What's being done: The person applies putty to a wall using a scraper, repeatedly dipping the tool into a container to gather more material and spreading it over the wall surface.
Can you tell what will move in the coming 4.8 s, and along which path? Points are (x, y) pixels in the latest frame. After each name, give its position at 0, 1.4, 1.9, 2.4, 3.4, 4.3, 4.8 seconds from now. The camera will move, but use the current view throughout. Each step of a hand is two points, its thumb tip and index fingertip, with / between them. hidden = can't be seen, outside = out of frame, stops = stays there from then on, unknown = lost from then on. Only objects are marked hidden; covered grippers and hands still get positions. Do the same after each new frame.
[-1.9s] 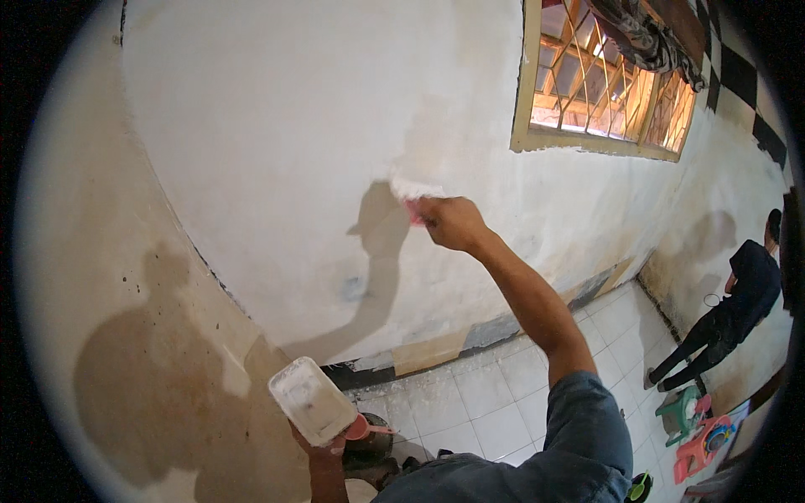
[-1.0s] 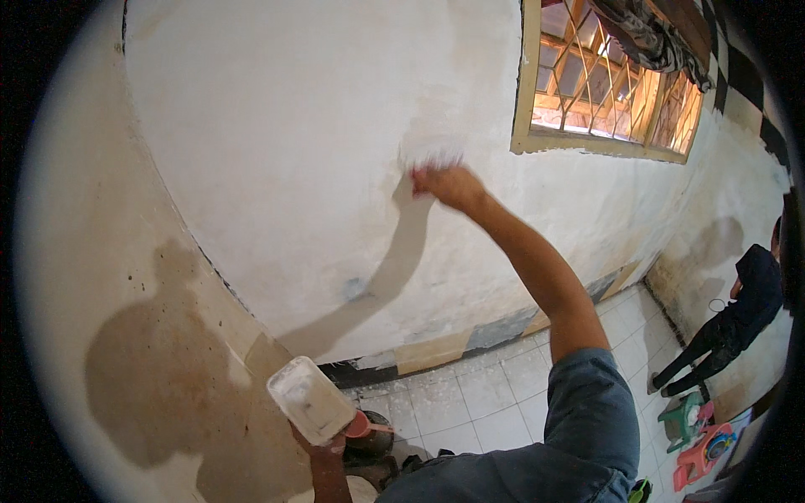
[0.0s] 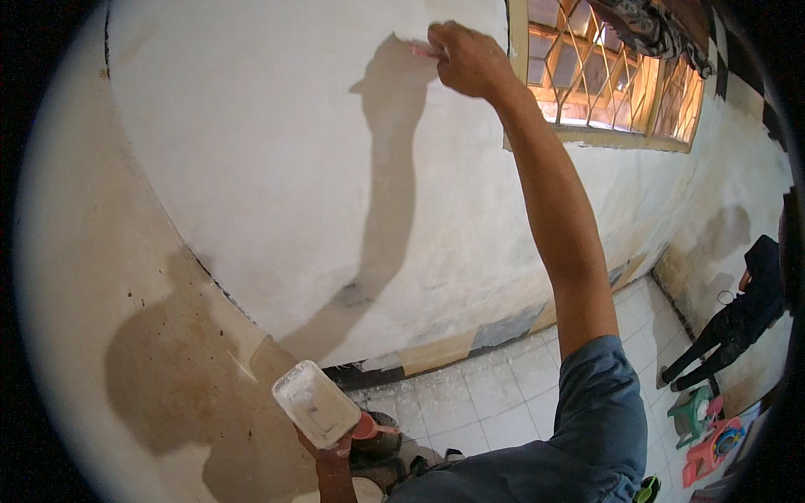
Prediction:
red plastic putty scraper: (423, 49) (411, 276) (440, 109) (406, 217) (494, 351) (464, 368) (460, 368)
white rectangular putty container: (316, 404) (320, 430) (321, 434) (335, 430) (380, 411) (430, 386) (432, 383)
left hand: (327, 426)/(301, 396) (298, 446)/(315, 421) (303, 455)/(315, 428) (309, 445)/(328, 414) (353, 429)/(370, 405) (398, 391)/(420, 372) (403, 388)/(425, 371)
right hand: (447, 57)/(438, 50) (410, 292)/(396, 283) (447, 131)/(439, 112) (420, 235)/(409, 220) (496, 349)/(498, 339) (470, 368)/(478, 352) (467, 371)/(476, 356)

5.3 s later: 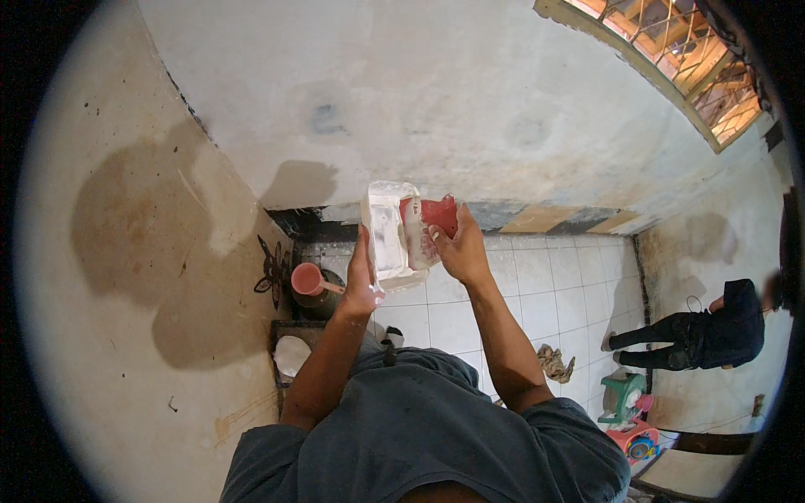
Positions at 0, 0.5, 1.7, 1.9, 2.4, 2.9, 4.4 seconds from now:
red plastic putty scraper: (426, 225) (423, 221) (443, 228) (442, 226) (438, 221) (431, 197) (404, 159)
white rectangular putty container: (394, 235) (394, 231) (396, 226) (395, 222) (396, 211) (361, 229) (307, 247)
left hand: (360, 231)/(391, 220) (364, 226)/(391, 218) (366, 219)/(395, 212) (366, 216)/(393, 210) (367, 200)/(398, 196) (330, 223)/(352, 216) (275, 243)/(297, 230)
right hand: (434, 228)/(444, 214) (430, 225)/(439, 211) (454, 233)/(453, 222) (450, 235)/(449, 226) (444, 229)/(446, 223) (444, 199)/(439, 196) (399, 167)/(409, 159)

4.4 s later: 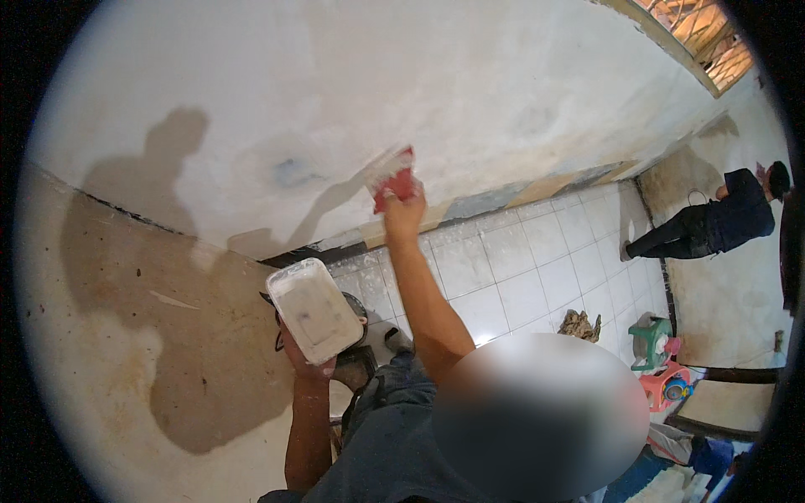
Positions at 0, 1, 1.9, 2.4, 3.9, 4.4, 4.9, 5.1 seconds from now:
red plastic putty scraper: (392, 179) (419, 193) (429, 189) (397, 203) (412, 190) (464, 183) (392, 213) (421, 199)
right hand: (389, 189)/(397, 177) (420, 196)/(422, 190) (424, 193)/(432, 182) (398, 213)/(401, 202) (407, 216)/(407, 214) (458, 193)/(463, 196) (393, 229)/(386, 223) (417, 220)/(422, 220)

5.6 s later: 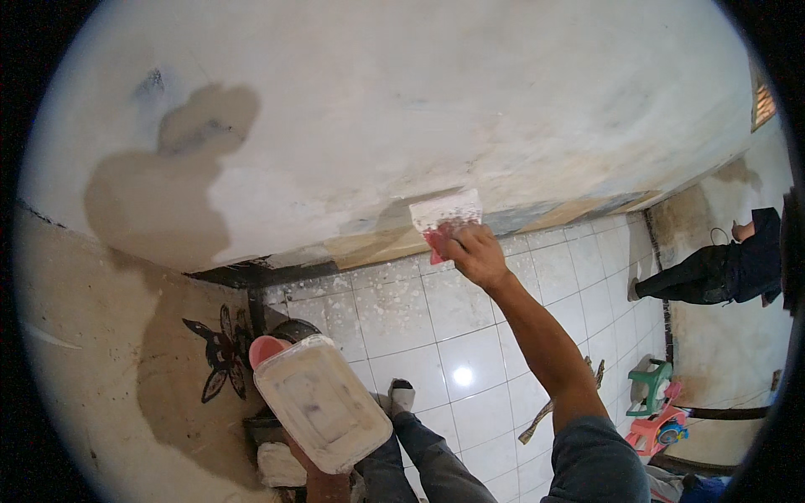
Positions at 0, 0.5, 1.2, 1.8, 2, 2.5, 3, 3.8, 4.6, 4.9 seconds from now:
red plastic putty scraper: (447, 219) (410, 135) (432, 217) (396, 237) (466, 209) (475, 236) (350, 259) (422, 260) (389, 325) (389, 332)
white rectangular putty container: hidden hidden hidden hidden hidden hidden hidden (345, 345) (363, 335) (366, 331)
right hand: (445, 241)/(444, 231) (406, 185)/(404, 180) (438, 237)/(436, 233) (405, 261)/(395, 250) (451, 239)/(455, 238) (460, 247)/(462, 244) (362, 286)/(348, 269) (445, 277)/(449, 254) (394, 336)/(390, 326) (391, 348)/(390, 339)

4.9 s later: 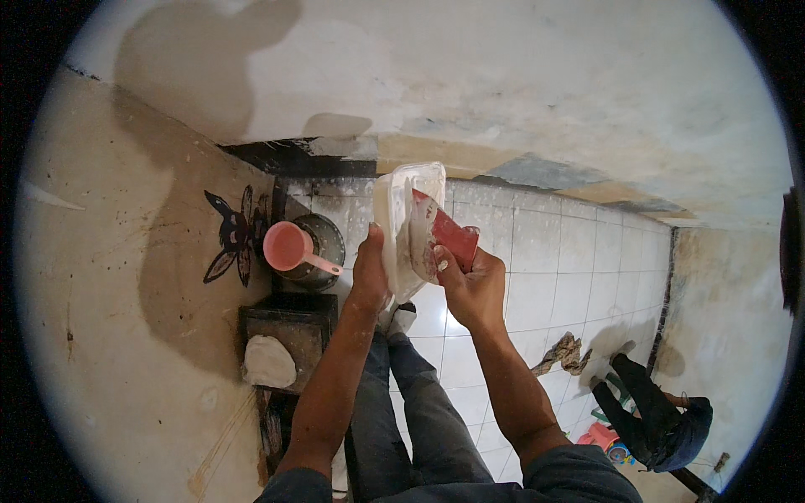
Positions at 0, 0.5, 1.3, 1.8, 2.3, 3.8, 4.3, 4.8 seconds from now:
red plastic putty scraper: (439, 234) (485, 226) (572, 105) (568, 160) (489, 105) (511, 147) (511, 164) (407, 125)
white rectangular putty container: (407, 231) (414, 215) (391, 217) (383, 228) (364, 239) (346, 259) stops
left hand: (370, 224)/(404, 218) (373, 215)/(401, 199) (344, 227)/(372, 207) (337, 233)/(369, 213) (323, 246)/(352, 225) (305, 270)/(331, 246) stops
right hand: (438, 251)/(436, 243) (501, 229)/(492, 218) (586, 101)/(584, 96) (565, 166)/(569, 159) (480, 125)/(493, 117) (488, 155)/(499, 154) (491, 170)/(500, 162) (404, 152)/(405, 139)

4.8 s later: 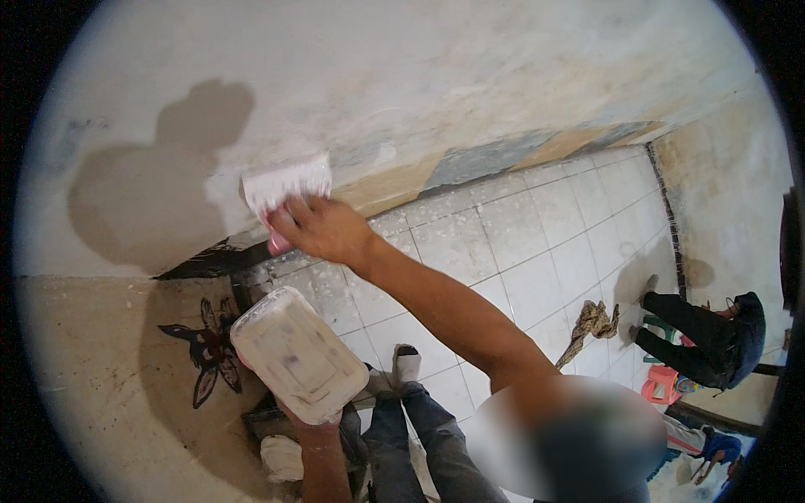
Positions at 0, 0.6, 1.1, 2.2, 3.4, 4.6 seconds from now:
red plastic putty scraper: (287, 194) (333, 146) (345, 138) (431, 162) (427, 174) (455, 86)
white rectangular putty container: (299, 355) (291, 366) (284, 372) hidden (285, 364) (322, 362)
left hand: (266, 381)/(282, 346) (263, 393)/(278, 360) (258, 397)/(272, 364) unknown
right hand: (298, 223)/(290, 210) (316, 186)/(328, 178) (341, 183)/(336, 171) (403, 181)/(410, 180) (406, 198)/(416, 198) (463, 126)/(464, 119)

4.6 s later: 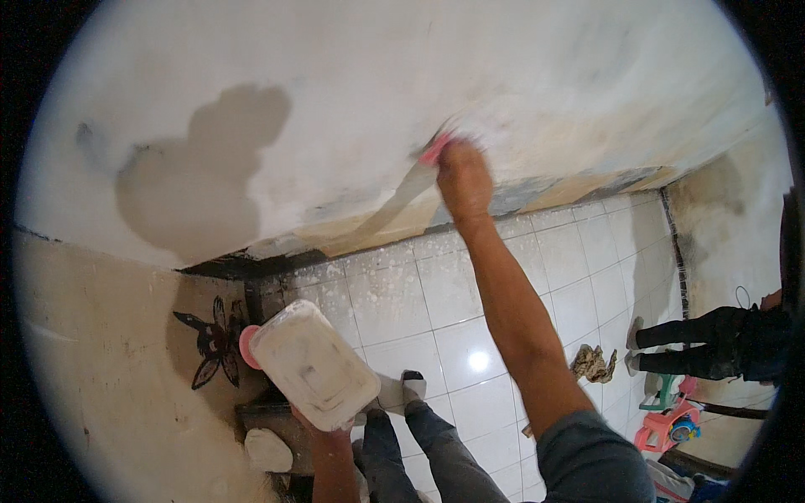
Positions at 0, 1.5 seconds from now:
red plastic putty scraper: (450, 140) (337, 337)
left hand: (288, 381)/(302, 354) (279, 358)/(315, 342)
right hand: (455, 175)/(456, 170) (342, 323)/(345, 324)

